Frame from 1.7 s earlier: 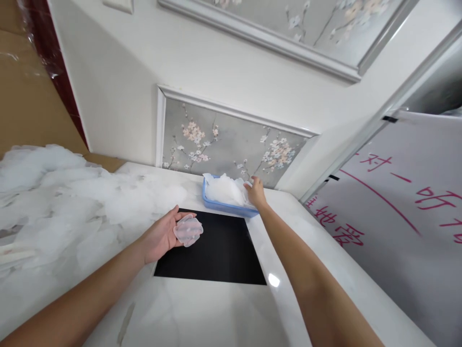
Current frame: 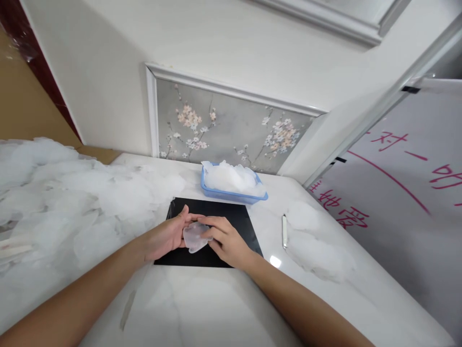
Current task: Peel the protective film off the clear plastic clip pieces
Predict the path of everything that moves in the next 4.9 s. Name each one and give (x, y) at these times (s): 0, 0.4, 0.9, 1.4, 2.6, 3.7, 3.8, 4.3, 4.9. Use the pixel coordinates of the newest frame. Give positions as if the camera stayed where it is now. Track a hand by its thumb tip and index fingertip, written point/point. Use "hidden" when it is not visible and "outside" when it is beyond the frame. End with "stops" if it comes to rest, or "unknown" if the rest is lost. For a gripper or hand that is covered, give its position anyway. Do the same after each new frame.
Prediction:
clear plastic clip piece: (196, 236) (206, 228) (220, 218) hidden hidden hidden hidden hidden hidden
clear plastic clip piece: hidden hidden hidden (181, 209) (196, 231) (215, 223) (215, 223) (215, 225) (225, 230)
clear plastic clip piece: hidden hidden hidden hidden hidden (188, 226) (188, 228) (192, 229) (197, 231)
left hand: (191, 207)/(207, 220) (159, 224)/(162, 214) (151, 218)/(150, 216) (180, 197)/(172, 203) (141, 193)/(139, 185) (190, 219)/(182, 218) (191, 219)/(183, 220) (193, 218)/(188, 220) (196, 218)/(192, 222)
right hand: (210, 236)/(204, 238) (211, 226)/(210, 223) (229, 208)/(229, 210) (302, 202)/(306, 199) (209, 234)/(204, 239) (230, 202)/(217, 209) (231, 202)/(217, 209) (230, 202)/(216, 211) (209, 238)/(208, 214)

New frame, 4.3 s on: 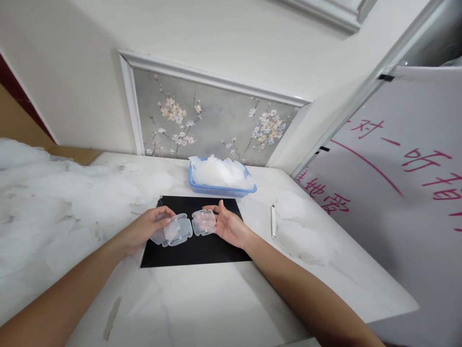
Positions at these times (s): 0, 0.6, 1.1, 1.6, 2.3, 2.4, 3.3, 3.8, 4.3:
clear plastic clip piece: (204, 223) (213, 227) (228, 232) (231, 231) (214, 236) (209, 236) (226, 239) (226, 240) (222, 237)
clear plastic clip piece: (179, 229) (184, 231) (205, 218) (206, 219) (215, 228) (216, 229) (225, 238) (225, 239) (220, 237)
clear plastic clip piece: (163, 230) (167, 234) (167, 224) (168, 223) (176, 229) (178, 229) (199, 236) (198, 237) (218, 240)
clear plastic clip piece: hidden hidden hidden hidden hidden hidden hidden (163, 218) (177, 228)
left hand: (179, 218)/(176, 221) (183, 218)/(179, 222) (174, 209)/(175, 205) (168, 202)/(176, 204) (167, 198)/(184, 207) (167, 198)/(185, 207) (132, 200)/(132, 203) (165, 206)/(158, 209) (177, 208)/(183, 214)
right hand: (219, 199)/(205, 209) (198, 237)/(196, 212) (209, 217)/(211, 213) (212, 217)/(211, 212) (199, 229)/(208, 225) (195, 238)/(194, 224) (207, 223)/(201, 218) (206, 224)/(203, 220) (208, 214)/(207, 216)

